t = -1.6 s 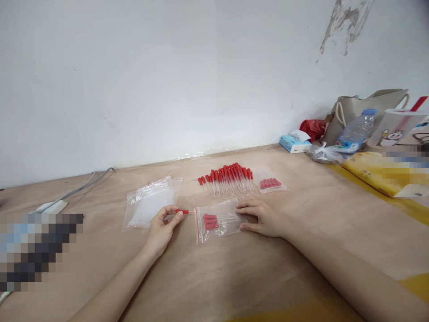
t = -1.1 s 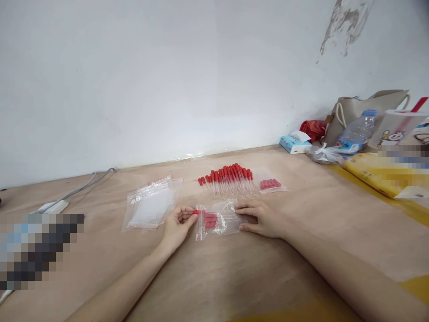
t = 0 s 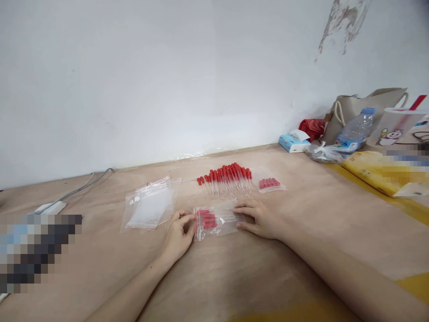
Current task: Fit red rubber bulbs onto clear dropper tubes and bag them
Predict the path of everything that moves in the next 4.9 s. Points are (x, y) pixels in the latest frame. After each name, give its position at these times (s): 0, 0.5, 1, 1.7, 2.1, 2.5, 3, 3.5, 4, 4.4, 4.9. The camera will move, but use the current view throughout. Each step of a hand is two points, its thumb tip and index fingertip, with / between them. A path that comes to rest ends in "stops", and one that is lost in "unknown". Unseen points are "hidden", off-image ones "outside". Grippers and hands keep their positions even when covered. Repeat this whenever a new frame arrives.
clear dropper with red bulb: (202, 187) (202, 187) (202, 187) (202, 187) (202, 187) (201, 188) (173, 209) (178, 210) (187, 216) (195, 219) (213, 223)
left hand: (195, 222)/(199, 220) (194, 223)/(200, 215) (194, 224)/(201, 217) (194, 224)/(198, 212) (197, 185)/(192, 184) (198, 172)/(198, 173) (169, 207)/(161, 199) (177, 208)/(167, 202) (183, 218)/(177, 212) (185, 222)/(185, 218) (203, 228)/(201, 221)

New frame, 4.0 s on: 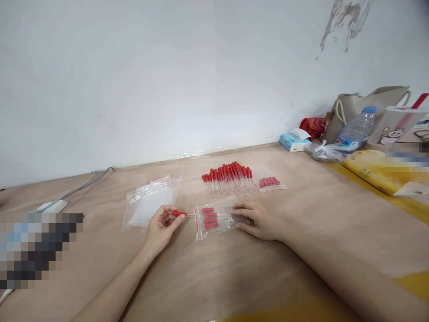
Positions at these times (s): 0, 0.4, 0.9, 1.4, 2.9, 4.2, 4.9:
clear zip bag: (217, 217) (218, 217) (222, 220) (224, 217) (225, 217) (229, 222) (229, 227)
clear dropper with red bulb: (188, 215) (195, 218) (213, 221) (219, 218) hidden hidden hidden
left hand: (184, 216)/(178, 211) (185, 221)/(185, 216) (204, 226)/(201, 219) (206, 226)/(208, 223) (207, 232)/(211, 223) (202, 222)/(209, 219) (188, 212)/(182, 206)
right hand: (239, 227)/(231, 214) (239, 227)/(231, 213) (239, 227)/(231, 215) (244, 222)/(237, 208) (244, 216)/(240, 217) (241, 233)/(232, 208) (204, 228)/(204, 225)

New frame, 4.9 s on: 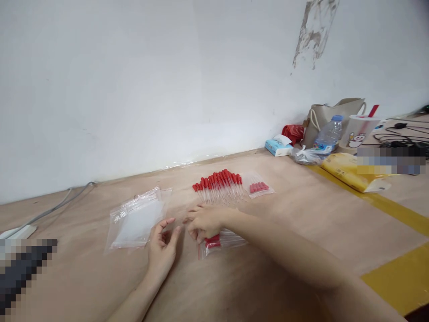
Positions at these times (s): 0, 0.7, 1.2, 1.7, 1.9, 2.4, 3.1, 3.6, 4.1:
clear zip bag: (223, 240) (270, 250) (260, 180) (257, 183) (261, 185) stops
clear zip bag: (139, 218) (139, 218) (139, 217) (142, 217) (163, 214) (198, 229) (196, 254) (206, 242) (208, 240)
clear dropper with red bulb: hidden hidden hidden hidden hidden (240, 189) (245, 191) (243, 206) (238, 212)
left hand: (179, 227)/(174, 220) (169, 222)/(165, 214) (155, 221)/(143, 218) (150, 219)/(149, 215) (171, 227)/(171, 212) (202, 251)/(197, 224) (194, 251)/(206, 236) (210, 250)/(210, 223) (209, 250)/(213, 228)
right hand: (198, 241)/(197, 239) (248, 235)/(247, 230) (270, 173)/(270, 173) (259, 184)/(264, 184) (247, 184)/(247, 185) (237, 183)/(241, 184) (242, 189)/(247, 173) (248, 197)/(252, 190) (243, 203)/(246, 198)

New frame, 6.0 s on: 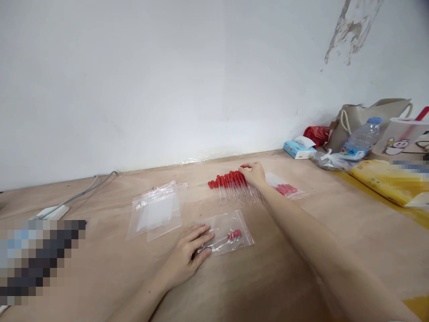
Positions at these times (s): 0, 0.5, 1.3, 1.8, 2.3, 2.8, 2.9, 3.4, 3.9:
clear dropper with red bulb: (251, 176) (263, 203) (227, 228) (229, 238) stops
clear dropper with red bulb: hidden hidden hidden hidden (250, 186) (250, 176) (254, 188) (254, 213) (230, 233)
left hand: (208, 251)/(216, 235) (209, 250)/(216, 235) (210, 250)/(215, 229) (209, 250)/(218, 236) (209, 251)/(218, 236) (209, 251)/(218, 237) (209, 251)/(218, 238) (210, 251)/(213, 226) (211, 251)/(213, 227)
right hand: (240, 169)/(242, 169) (268, 187)/(272, 189) (244, 221)/(242, 220) (252, 206)/(251, 206) (242, 182)/(245, 186) (247, 175)/(248, 177) (252, 184)/(256, 173) (258, 205)/(263, 201) (247, 228)/(242, 226)

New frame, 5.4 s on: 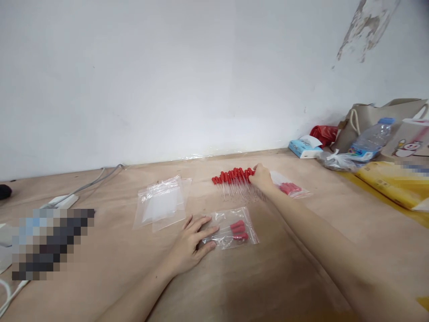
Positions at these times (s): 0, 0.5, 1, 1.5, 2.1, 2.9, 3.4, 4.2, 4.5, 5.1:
clear dropper with red bulb: (257, 181) (261, 188) (256, 205) (230, 222) (228, 223) (228, 223) (228, 223) hidden hidden hidden
clear dropper with red bulb: hidden hidden hidden hidden hidden (249, 183) (261, 188) (250, 211) (239, 220) (229, 219)
left hand: (213, 243)/(219, 229) (212, 243)/(220, 229) (212, 243)/(220, 228) (214, 242)/(217, 218) (212, 242)/(221, 228) (211, 241)/(219, 227) (211, 240)/(217, 219) stops
right hand: (252, 176)/(253, 170) (262, 179)/(267, 167) (263, 198)/(266, 195) (247, 217)/(241, 216) (263, 203)/(265, 184) (248, 183)/(248, 177) (257, 190)/(268, 169) (258, 207)/(259, 205) (248, 220)/(247, 219) (244, 215)/(246, 224)

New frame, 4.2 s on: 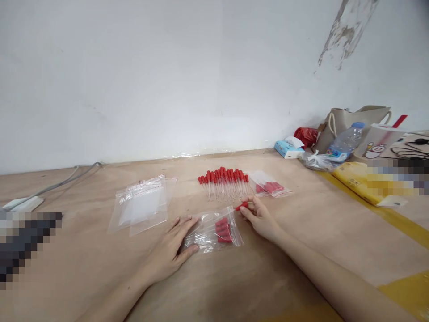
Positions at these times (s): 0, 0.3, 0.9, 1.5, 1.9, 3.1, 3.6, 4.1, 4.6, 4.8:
clear zip bag: (215, 231) (213, 232) (211, 233) (216, 233) (214, 236) (262, 181) stops
clear zip bag: (143, 204) (143, 204) (143, 204) (143, 204) (143, 204) (143, 204) (184, 219) (187, 236) (211, 231) (213, 229)
clear dropper with red bulb: (233, 211) (222, 220) (212, 220) hidden hidden hidden hidden hidden hidden hidden
clear dropper with red bulb: hidden hidden hidden hidden hidden hidden (245, 184) (248, 180) (246, 205) (248, 205)
left hand: (195, 245)/(199, 218) (195, 245)/(199, 218) (196, 246)/(200, 219) (194, 245)/(206, 230) (172, 220)/(174, 210) (156, 216)/(160, 209) (188, 243)/(192, 222) (168, 259)/(182, 250) (205, 247)/(212, 226) (207, 245)/(213, 224)
right hand: (241, 207)/(243, 205) (231, 221)/(230, 219) (228, 215)/(230, 225) (234, 210)/(229, 210) (232, 229)/(234, 225) (274, 185)/(274, 183) (244, 179)/(245, 177) (248, 176)/(247, 171) (246, 201)/(253, 189) (250, 199)/(257, 187)

